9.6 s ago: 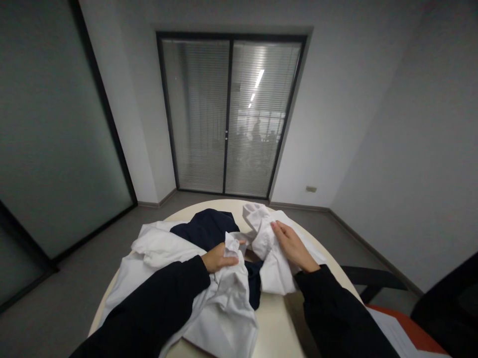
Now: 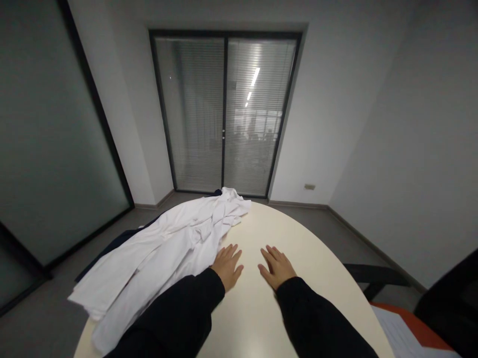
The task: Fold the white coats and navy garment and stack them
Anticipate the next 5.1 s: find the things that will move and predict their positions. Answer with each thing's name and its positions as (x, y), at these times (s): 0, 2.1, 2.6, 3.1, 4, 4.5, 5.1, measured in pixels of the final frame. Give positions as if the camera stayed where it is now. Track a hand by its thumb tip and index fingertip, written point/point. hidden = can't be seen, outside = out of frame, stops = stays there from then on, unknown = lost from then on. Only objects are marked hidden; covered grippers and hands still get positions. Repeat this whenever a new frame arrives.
white coat: (176, 273) (206, 274) (239, 274) (234, 271) (246, 276) (251, 278) (251, 279)
left hand: (240, 266)/(241, 252) (257, 282)/(266, 265) (242, 252)/(247, 235) (214, 236)/(211, 223) (208, 245)/(205, 235) (221, 276)/(227, 268) (220, 267)/(222, 260)

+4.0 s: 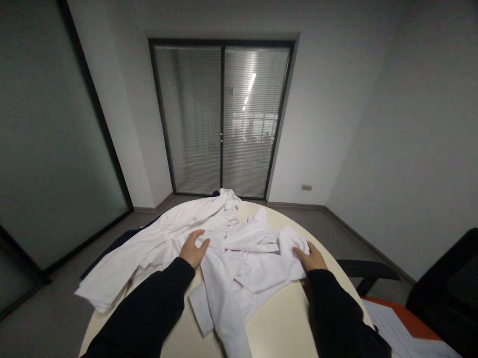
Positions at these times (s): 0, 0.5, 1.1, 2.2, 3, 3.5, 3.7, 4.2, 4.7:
white coat: (243, 268) (247, 270) (246, 269) (247, 284) (243, 284) (237, 289) (234, 289) (237, 293) (246, 287)
left hand: (207, 240)/(204, 232) (219, 268)/(225, 261) (218, 259)/(220, 253) (216, 279)/(209, 284) (226, 330)/(224, 321) (213, 275)/(203, 267) (208, 277)/(200, 274) (227, 251)/(227, 248) (239, 230)/(236, 225)
right hand: (295, 247)/(299, 240) (299, 251)/(311, 235) (284, 251)/(285, 250) outside/(281, 321) (251, 302)/(248, 303) (244, 309)/(238, 284) (238, 308)/(232, 295) (246, 305)/(239, 297) (268, 232)/(269, 222)

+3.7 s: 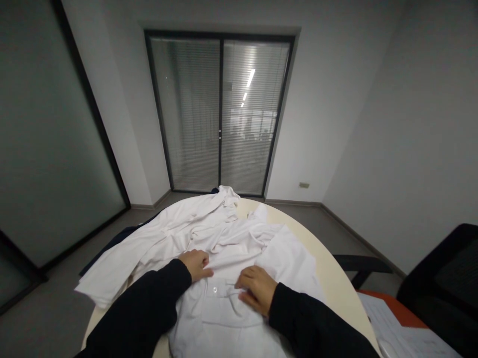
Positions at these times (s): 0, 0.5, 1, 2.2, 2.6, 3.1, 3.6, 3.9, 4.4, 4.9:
white coat: (235, 283) (239, 287) (246, 281) (246, 275) (246, 274) (246, 279) (246, 282) (243, 288) (238, 294) (245, 283)
left hand: (209, 272)/(202, 270) (228, 246)/(228, 244) (240, 226)/(236, 221) (229, 211)/(228, 202) (232, 220)/(240, 210) (228, 227)/(226, 222) (219, 228)/(216, 217) (227, 258)/(227, 247) (212, 254)/(218, 245) (200, 269)/(210, 269)
right hand: (239, 301)/(233, 289) (248, 298)/(241, 291) (268, 229)/(269, 218) (281, 213)/(283, 214) (280, 229)/(275, 223) (285, 230)/(287, 227) (275, 246)/(270, 235) (256, 305)/(249, 258) (254, 325)/(241, 283) (229, 311)/(217, 304)

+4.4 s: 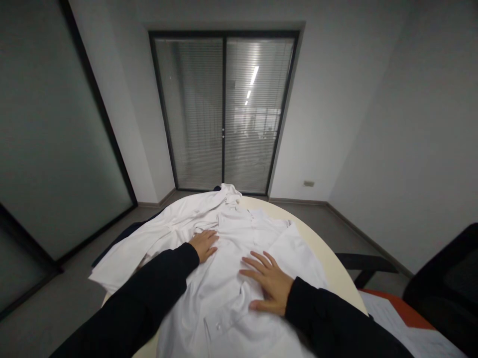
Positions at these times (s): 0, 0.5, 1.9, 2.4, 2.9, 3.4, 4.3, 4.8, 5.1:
white coat: (238, 285) (243, 275) (241, 279) (251, 267) (239, 282) (233, 280) (225, 272) (232, 276) (239, 279)
left hand: (213, 248)/(219, 240) (201, 262)/(211, 262) (209, 246)/(214, 235) (214, 257)/(218, 233) (198, 244)/(203, 225) (205, 249)/(217, 230) (199, 242)/(203, 236) (200, 241)/(200, 241) (202, 242)/(200, 241)
right hand: (251, 313)/(240, 275) (227, 300)/(216, 293) (239, 252)/(242, 256) (227, 301)/(214, 282) (270, 246)/(271, 254) (227, 239)/(233, 233) (229, 208)/(229, 211) (245, 233)/(243, 224) (246, 244)/(251, 237)

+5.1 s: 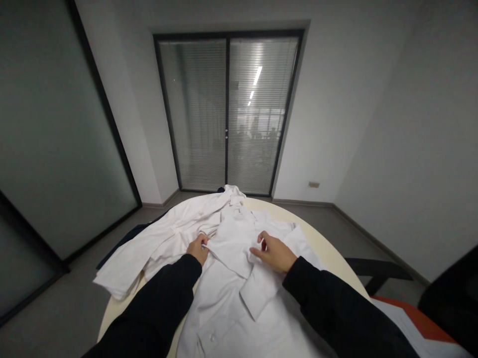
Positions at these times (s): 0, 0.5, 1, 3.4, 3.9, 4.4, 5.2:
white coat: (245, 286) (250, 291) (252, 292) (257, 282) (256, 272) (258, 273) (263, 287)
left hand: (207, 246)/(205, 246) (206, 245)/(205, 247) (206, 245)/(204, 247) (224, 236)/(231, 222) (224, 223)/(228, 212) (227, 220)/(229, 207) (228, 288)/(233, 281)
right hand: (253, 250)/(257, 242) (291, 281)/(279, 277) (318, 294)/(312, 297) (296, 229)/(300, 223) (301, 219)/(303, 219) (299, 233)/(301, 228) (308, 242)/(305, 242)

